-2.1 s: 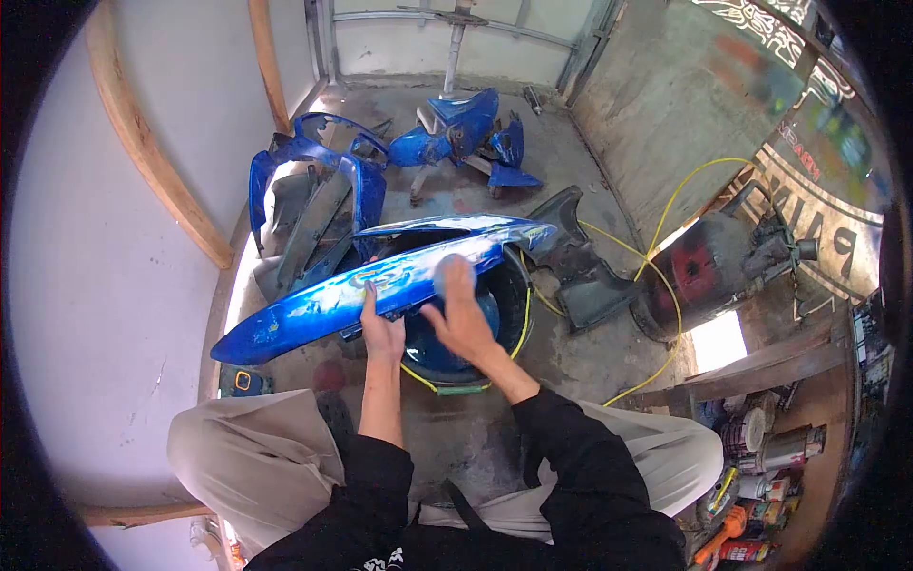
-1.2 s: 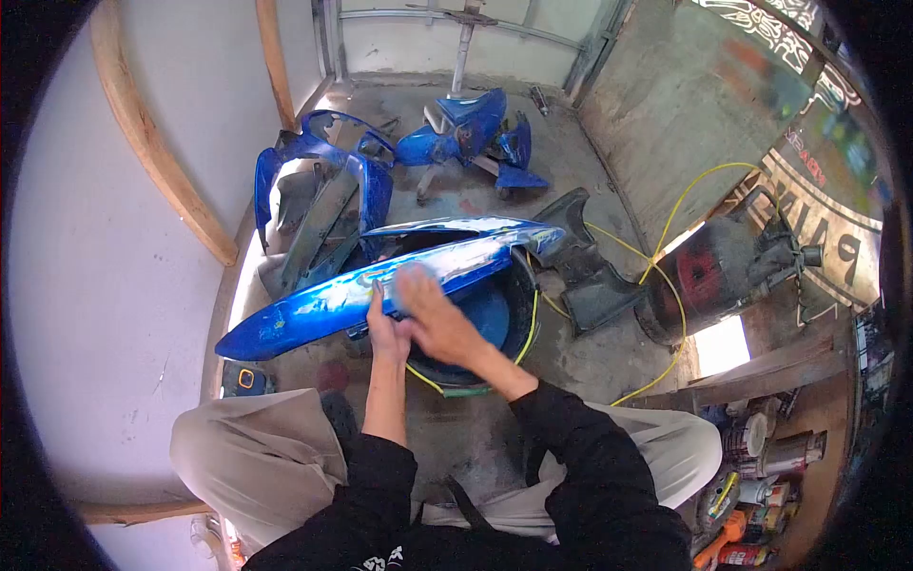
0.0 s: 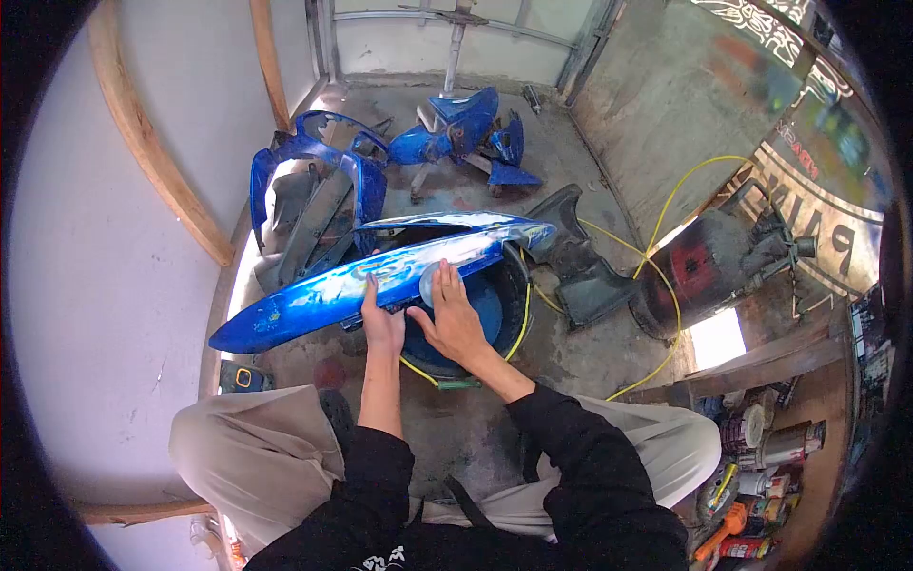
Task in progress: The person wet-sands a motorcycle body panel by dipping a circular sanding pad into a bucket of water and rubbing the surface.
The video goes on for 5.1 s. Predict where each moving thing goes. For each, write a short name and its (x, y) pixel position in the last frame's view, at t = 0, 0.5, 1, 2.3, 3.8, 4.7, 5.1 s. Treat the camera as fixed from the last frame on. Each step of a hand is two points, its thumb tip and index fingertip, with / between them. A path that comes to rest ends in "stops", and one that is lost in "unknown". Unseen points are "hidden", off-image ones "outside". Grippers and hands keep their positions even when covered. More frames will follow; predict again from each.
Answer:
round sanding pad: (434, 284) (422, 299) (435, 287) (423, 296) (471, 270) (487, 266) (459, 273)
right hand: (411, 309)/(442, 266) (433, 316)/(417, 286) (445, 300)/(434, 286) (441, 302)/(425, 288) (478, 274)/(466, 265) (494, 273)/(482, 263) (465, 281)/(453, 271)

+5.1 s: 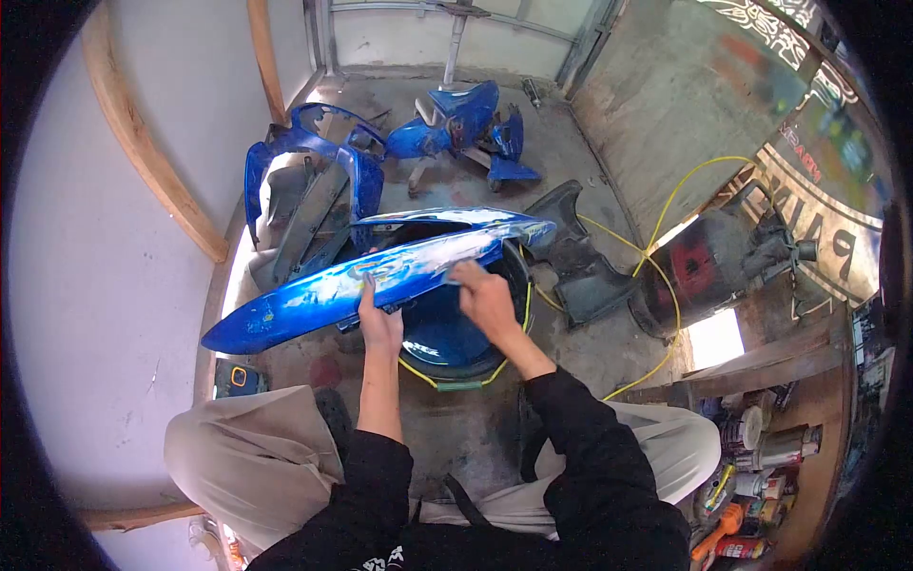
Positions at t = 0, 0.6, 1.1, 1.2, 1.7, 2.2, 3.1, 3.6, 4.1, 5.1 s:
round sanding pad: (459, 273) (477, 268) (476, 267) (477, 267) (491, 260) (424, 292) (393, 295) (402, 290) (407, 284) (429, 266)
right hand: (465, 281)/(453, 270) (483, 280)/(470, 263) (480, 275)/(467, 262) (487, 274)/(476, 260) (497, 265)/(486, 257) (440, 309)/(414, 287) (415, 316)/(379, 292) (424, 310)/(390, 286) (428, 305)/(395, 275) (450, 287)/(421, 260)

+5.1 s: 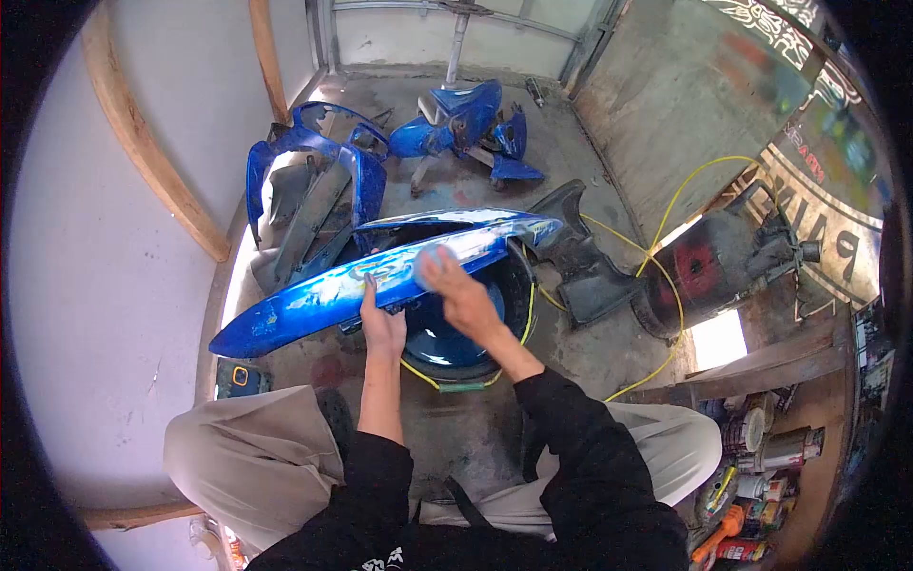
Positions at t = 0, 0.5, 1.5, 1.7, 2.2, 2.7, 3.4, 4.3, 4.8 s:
round sanding pad: (432, 267) (419, 278) (401, 291) (468, 254) (409, 282) (417, 248) (391, 279) (411, 272) (416, 254)
right hand: (453, 287)/(424, 260) (440, 300)/(402, 279) (429, 309)/(396, 282) (477, 277)/(458, 243) (420, 304)/(399, 270) (411, 264)/(417, 230) (400, 299)/(385, 265) (419, 294)/(408, 259) (418, 275)/(412, 243)

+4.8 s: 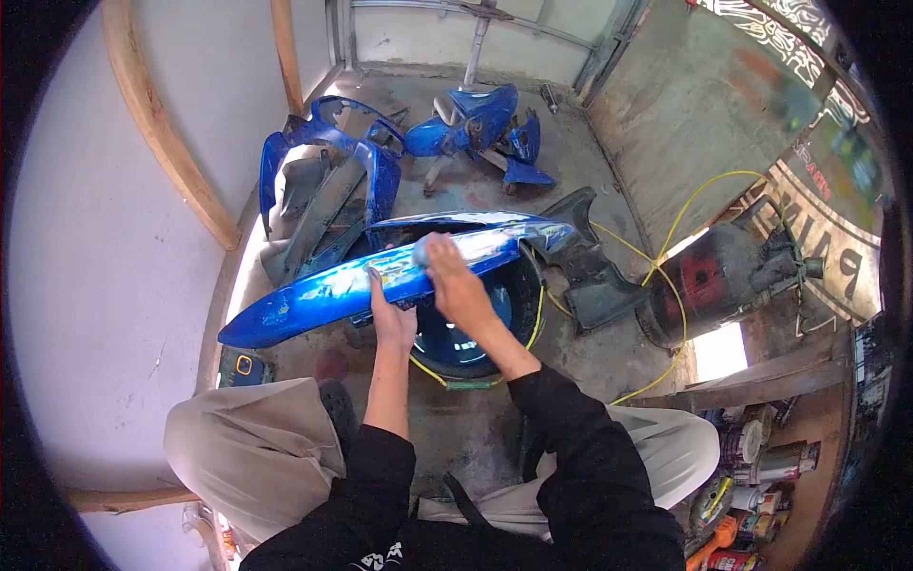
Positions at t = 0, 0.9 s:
round sanding pad: (431, 251) (420, 267)
right hand: (432, 273)/(428, 240) (422, 288)/(417, 251)

